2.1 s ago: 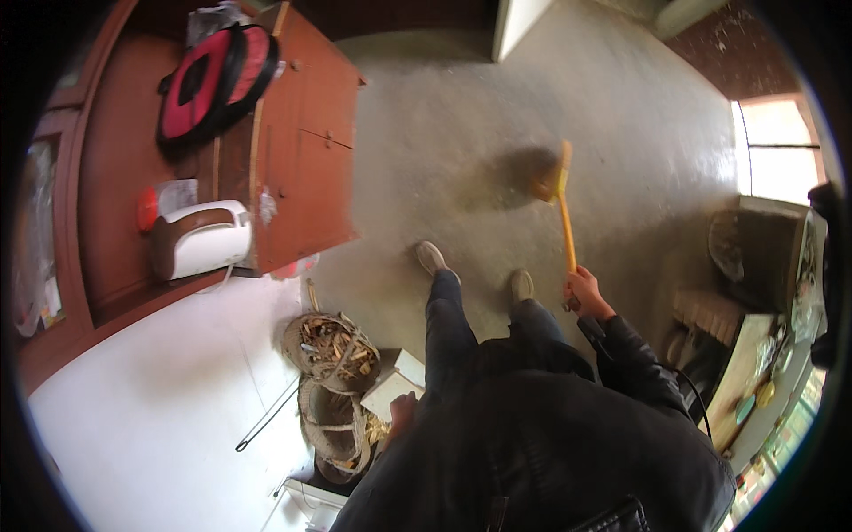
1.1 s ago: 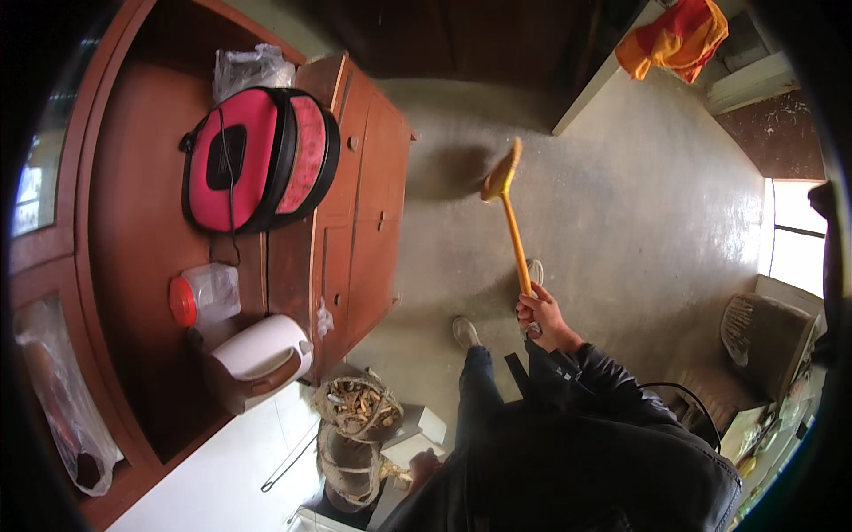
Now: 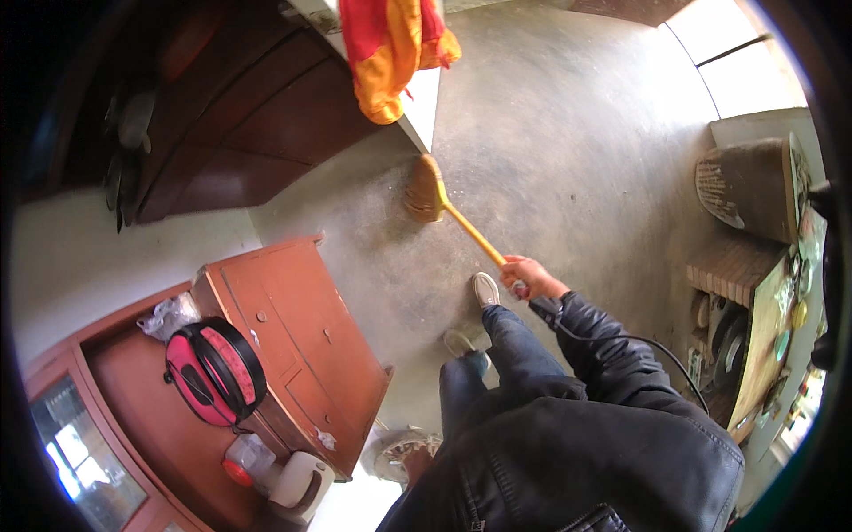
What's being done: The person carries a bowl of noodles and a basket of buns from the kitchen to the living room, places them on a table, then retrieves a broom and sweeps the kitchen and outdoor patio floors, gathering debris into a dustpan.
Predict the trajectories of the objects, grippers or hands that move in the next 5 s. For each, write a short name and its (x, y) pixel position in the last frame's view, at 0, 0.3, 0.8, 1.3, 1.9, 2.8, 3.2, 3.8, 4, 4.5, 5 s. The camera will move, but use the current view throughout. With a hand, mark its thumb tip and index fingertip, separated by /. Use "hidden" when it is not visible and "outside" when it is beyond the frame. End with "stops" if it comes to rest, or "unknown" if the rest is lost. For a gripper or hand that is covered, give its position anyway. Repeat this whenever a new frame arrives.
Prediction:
yellow broom: (455, 214) (564, 196) (516, 138) (592, 174) (654, 189) (663, 183) (650, 208) (657, 220) (686, 184) (696, 222) (719, 135)
left hand: (432, 454)/(424, 454) (413, 430)/(408, 429) (375, 392)/(378, 403) (405, 365)/(405, 378) (416, 328)/(413, 342) (503, 90)/(495, 97) (536, 57)/(525, 58) (588, 5)/(584, 1) (606, 10)/(599, 5) outside outside
right hand: (503, 269)/(501, 259) (568, 254)/(568, 248) (537, 190)/(532, 190) (601, 274)/(600, 257) (657, 242)/(655, 237) (656, 227)/(653, 222) (607, 261)/(616, 265) (632, 193)/(636, 195) (664, 162)/(661, 170) (675, 194)/(676, 195) (698, 125)/(697, 131)

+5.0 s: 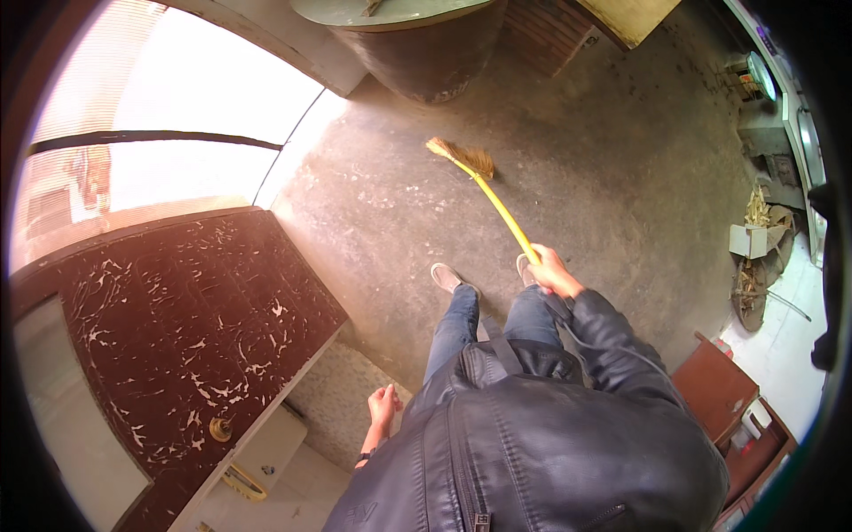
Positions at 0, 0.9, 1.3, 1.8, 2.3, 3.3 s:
yellow broom: (487, 192) (447, 204) (567, 139) (546, 113) (521, 59) (491, 121)
left hand: (391, 384)/(395, 394) (381, 379)/(384, 390) (388, 377)/(391, 389) (417, 324)/(420, 337) (421, 324)/(426, 337) (416, 316)/(419, 328)
right hand: (532, 267)/(528, 253) (474, 272)/(476, 259) (573, 198)/(573, 185) (606, 178)/(600, 161) (537, 93)/(539, 93) (568, 191)/(560, 172)

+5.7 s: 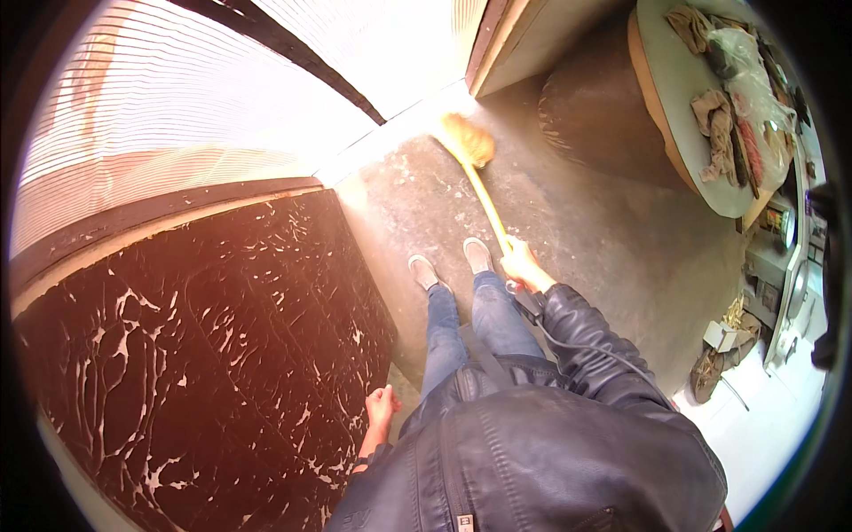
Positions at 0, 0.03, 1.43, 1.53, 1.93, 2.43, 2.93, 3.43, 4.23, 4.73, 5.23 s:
yellow broom: (478, 184) (473, 186) (505, 214) (530, 222) (435, 180) (453, 198) (337, 143) (350, 149) (423, 324) (382, 244) (371, 198)
left hand: (389, 385)/(393, 397) (388, 384)/(392, 396) (371, 365)/(372, 378) (374, 366)/(374, 379) (378, 379)/(382, 391) (384, 370)/(388, 381) (383, 391)/(390, 399) (442, 370)/(452, 377) (533, 373)/(545, 375) (551, 350)/(563, 352) (511, 342)/(523, 345)
right hand: (507, 255)/(506, 239) (508, 262)/(507, 244) (508, 322)/(520, 299) (515, 318)/(530, 298) (437, 244)/(439, 239) (459, 290)/(464, 267) (350, 177)/(350, 173) (365, 182)/(369, 183) (480, 285)/(476, 284) (423, 196)/(423, 198) (445, 147)/(441, 149)

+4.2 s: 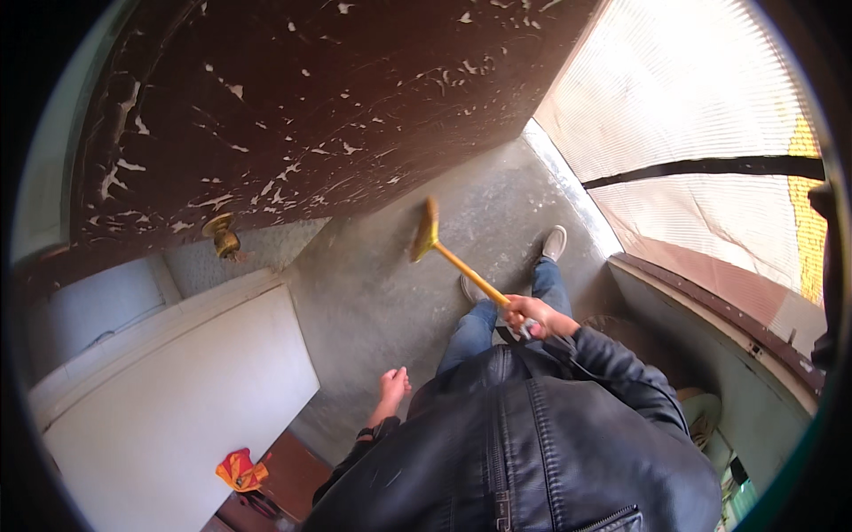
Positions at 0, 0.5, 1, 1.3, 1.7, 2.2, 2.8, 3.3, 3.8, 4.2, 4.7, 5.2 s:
yellow broom: (451, 258) (509, 205) (561, 199) (611, 186) (650, 204) (646, 156) (653, 136) (675, 105) (681, 102) (686, 95) (715, 213) (663, 94)
striped mesh door curtain: (672, 100) (672, 100) (672, 100) (672, 100) (691, 50) outside outside (374, 16) (397, 145) (529, 115) stops
left hand: (404, 367)/(405, 378) (437, 378)/(439, 390) (441, 341)/(442, 353) (579, 226)/(577, 224) (772, 165)/(780, 154) (702, 13)/outside (645, 18)/outside (620, 82)/(598, 54) (605, 197)/(578, 201) (597, 163)/(584, 177) (614, 87)/(598, 87) (599, 80)/(583, 82)
right hand: (505, 307)/(501, 302) (560, 242)/(556, 241) (610, 265)/(605, 260) (633, 240)/(630, 237) (663, 233)/(658, 233) (679, 188)/(672, 183) (700, 161)/(691, 162) (722, 155)/(712, 154) (714, 137)/(707, 136) (725, 161)/(718, 156) (694, 224)/(694, 230) (651, 104)/(648, 108)

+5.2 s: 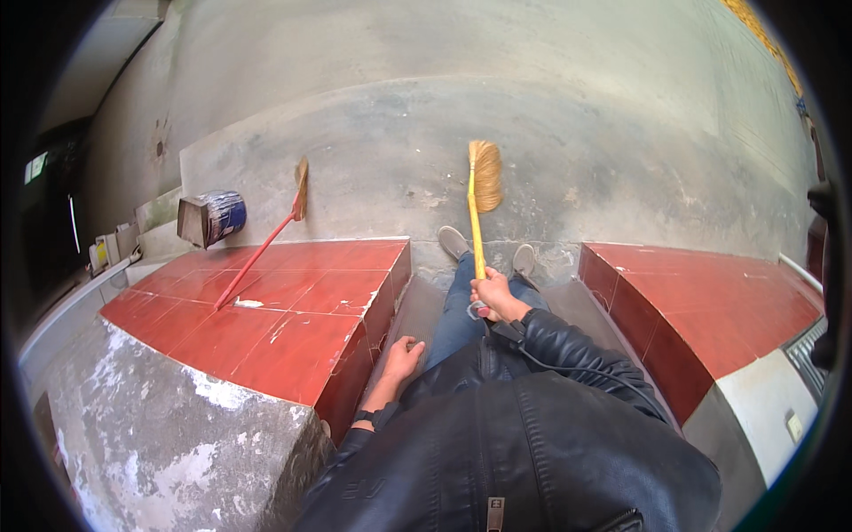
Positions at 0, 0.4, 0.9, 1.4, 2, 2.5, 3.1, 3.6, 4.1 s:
yellow broom: (474, 213) (407, 177) (591, 149) (507, 105) (530, 91) (317, 95) (349, 143) (411, 123) (330, 72)
left hand: (421, 344)/(415, 341) (422, 344)/(416, 341) (422, 348)/(422, 353) (439, 299)/(438, 302) (429, 235)/(430, 242) (441, 247)/(448, 250) (544, 129)/(551, 132) (497, 77)/(500, 77) (542, 27)/(542, 25)
right hand: (473, 284)/(477, 269) (436, 242)/(436, 230) (580, 192)/(579, 185) (574, 182)/(565, 167) (558, 138)/(554, 135) (380, 87)/(384, 90) (404, 48)/(407, 43) (403, 55)/(403, 67) (334, 19)/(328, 34)

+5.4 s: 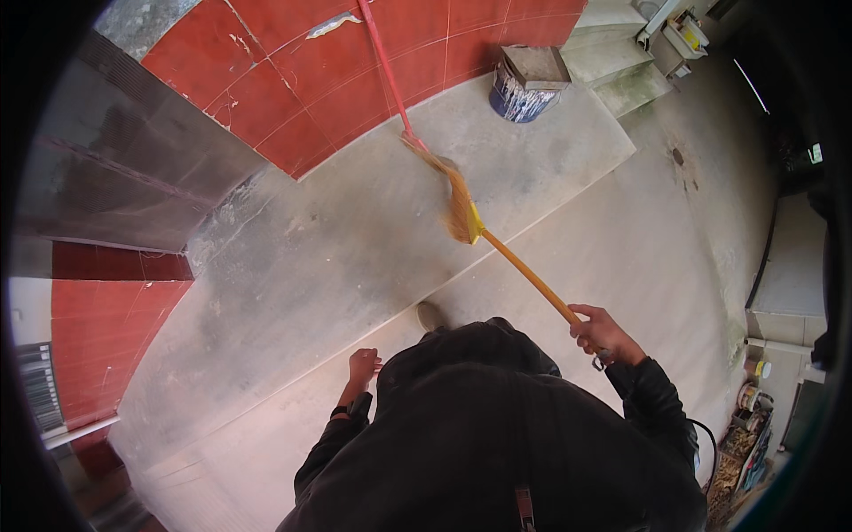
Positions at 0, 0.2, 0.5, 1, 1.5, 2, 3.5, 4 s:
yellow broom: (501, 247) (525, 205) (515, 119) (511, 111) (507, 114) (521, 138) (473, 141) (509, 123)
red-handled broom: (395, 93) (395, 93) (395, 93) (395, 93) (395, 93) (386, 92) (337, 215) (357, 140)
left hand: (375, 351)/(376, 353) (378, 353)/(380, 358) (398, 354)/(401, 358) (475, 383)/(472, 388) (417, 244)/(414, 249) (383, 60)/(362, 64) (320, 207)/(319, 210) (349, 115)/(350, 118)
right hand: (576, 330)/(571, 309) (612, 303)/(605, 278) (590, 176)/(575, 159) (587, 137)/(574, 130) (585, 142)/(567, 133) (599, 208)/(589, 187) (573, 149)/(553, 142) (574, 164)/(563, 151)

